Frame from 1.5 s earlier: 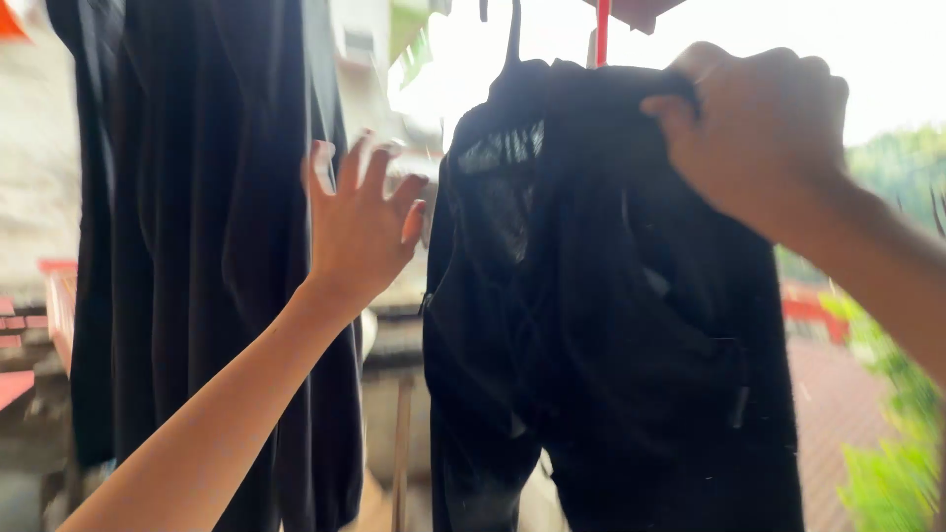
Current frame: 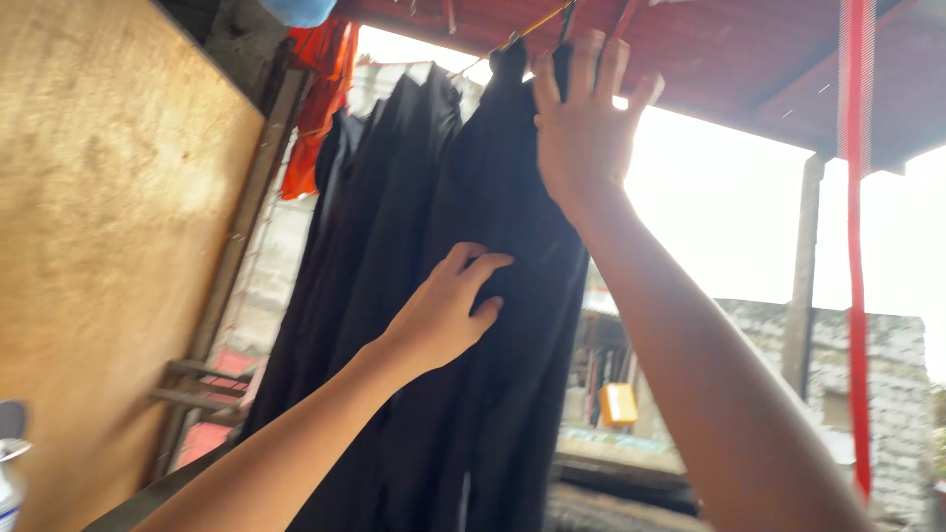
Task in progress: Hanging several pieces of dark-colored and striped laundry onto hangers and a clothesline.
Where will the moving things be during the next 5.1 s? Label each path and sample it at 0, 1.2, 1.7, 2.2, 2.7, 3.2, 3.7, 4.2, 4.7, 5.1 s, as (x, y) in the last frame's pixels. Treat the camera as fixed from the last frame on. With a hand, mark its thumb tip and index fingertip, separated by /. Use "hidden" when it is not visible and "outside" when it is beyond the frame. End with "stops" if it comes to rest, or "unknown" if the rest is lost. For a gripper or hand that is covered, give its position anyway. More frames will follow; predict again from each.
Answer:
black trousers: (510, 296) hidden hidden hidden hidden hidden outside stops

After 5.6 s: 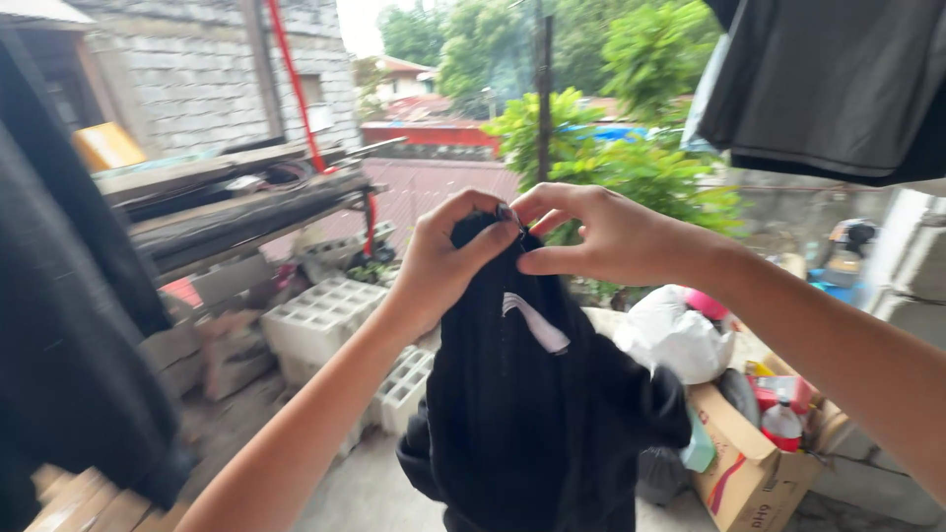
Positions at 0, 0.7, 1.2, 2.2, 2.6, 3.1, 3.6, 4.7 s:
black drawstring sweatpants: (525, 399) (583, 126) (553, 29) outside (566, 20) (578, 124) (520, 268) (370, 357)
black notched plastic hanger: hidden hidden hidden outside outside outside (544, 212) (367, 303)
left hand: (510, 229)/(508, 218) outside outside outside outside outside (517, 142)/(517, 146) (332, 197)/(375, 218)
right hand: (525, 265)/(512, 217) outside outside outside outside (719, 49)/(713, 60) (611, 198)/(611, 218) (423, 221)/(450, 253)

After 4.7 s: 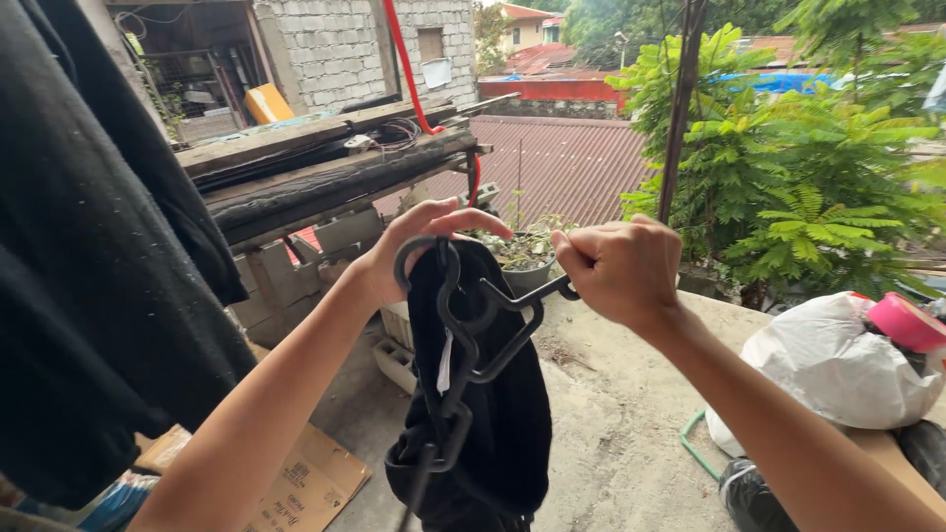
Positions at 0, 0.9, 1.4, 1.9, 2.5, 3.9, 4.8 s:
black drawstring sweatpants: (480, 399) (443, 444) (492, 418) (485, 415) (425, 392) (461, 292) outside
black notched plastic hanger: (480, 325) (460, 297) (492, 246) (564, 243) (490, 219) (374, 71) outside
left hand: (454, 206)/(500, 230) (447, 315)/(476, 305) (459, 415)/(435, 382) (402, 355)/(424, 354) (394, 281)/(380, 249) (283, 145)/(248, 79) outside
right hand: (555, 235)/(584, 277) (548, 184)/(576, 225) (605, 197)/(602, 245) (694, 210)/(682, 247) (511, 334)/(520, 302) (523, 132)/(533, 104) outside

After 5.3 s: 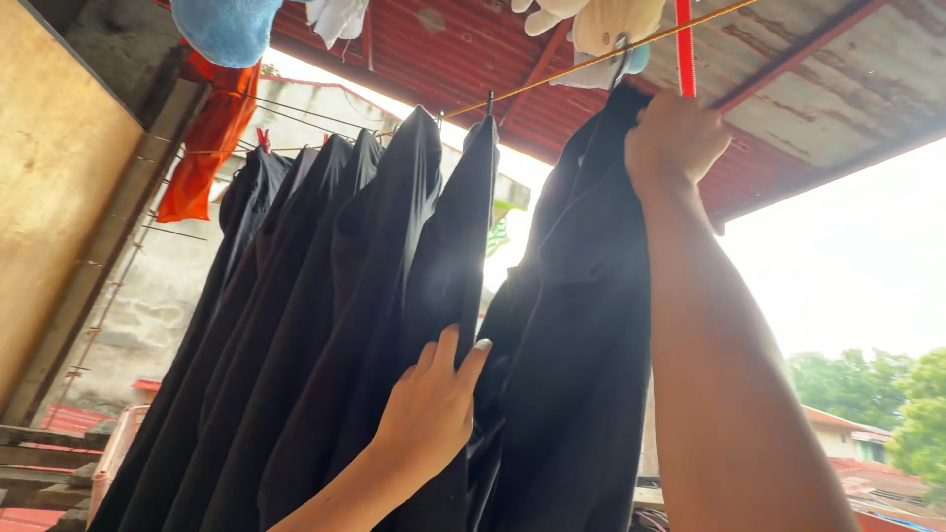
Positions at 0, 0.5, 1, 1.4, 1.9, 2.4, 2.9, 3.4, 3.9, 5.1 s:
black drawstring sweatpants: (569, 325) (565, 370) hidden hidden hidden hidden hidden hidden hidden hidden
black notched plastic hanger: (618, 77) (559, 89) hidden hidden hidden hidden hidden hidden hidden hidden
left hand: (458, 397)/(479, 339) (450, 436)/(465, 381) outside unknown
right hand: (646, 106)/(666, 112) (526, 170)/(525, 141) outside unknown

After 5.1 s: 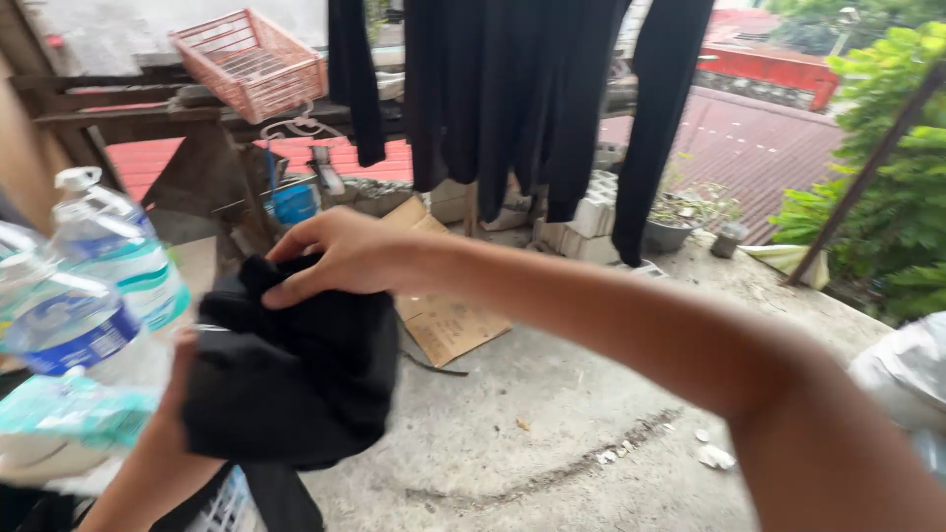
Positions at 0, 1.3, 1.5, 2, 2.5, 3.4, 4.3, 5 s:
black leggings: (296, 377) outside outside outside outside outside outside outside
left hand: (246, 405)/(213, 343) outside outside (917, 37)/(938, 5) outside outside outside outside
right hand: (272, 303)/(265, 267) outside outside outside outside outside outside outside

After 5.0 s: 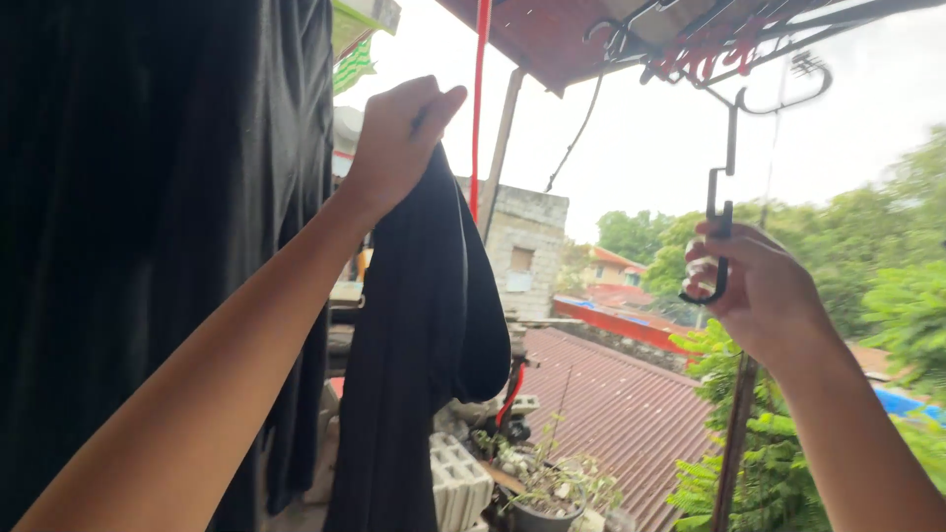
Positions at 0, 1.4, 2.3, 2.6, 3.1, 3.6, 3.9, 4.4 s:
black hanger with crossbar: (695, 111) outside outside outside outside hidden hidden outside
right hand: (711, 243)/(705, 233) outside unknown

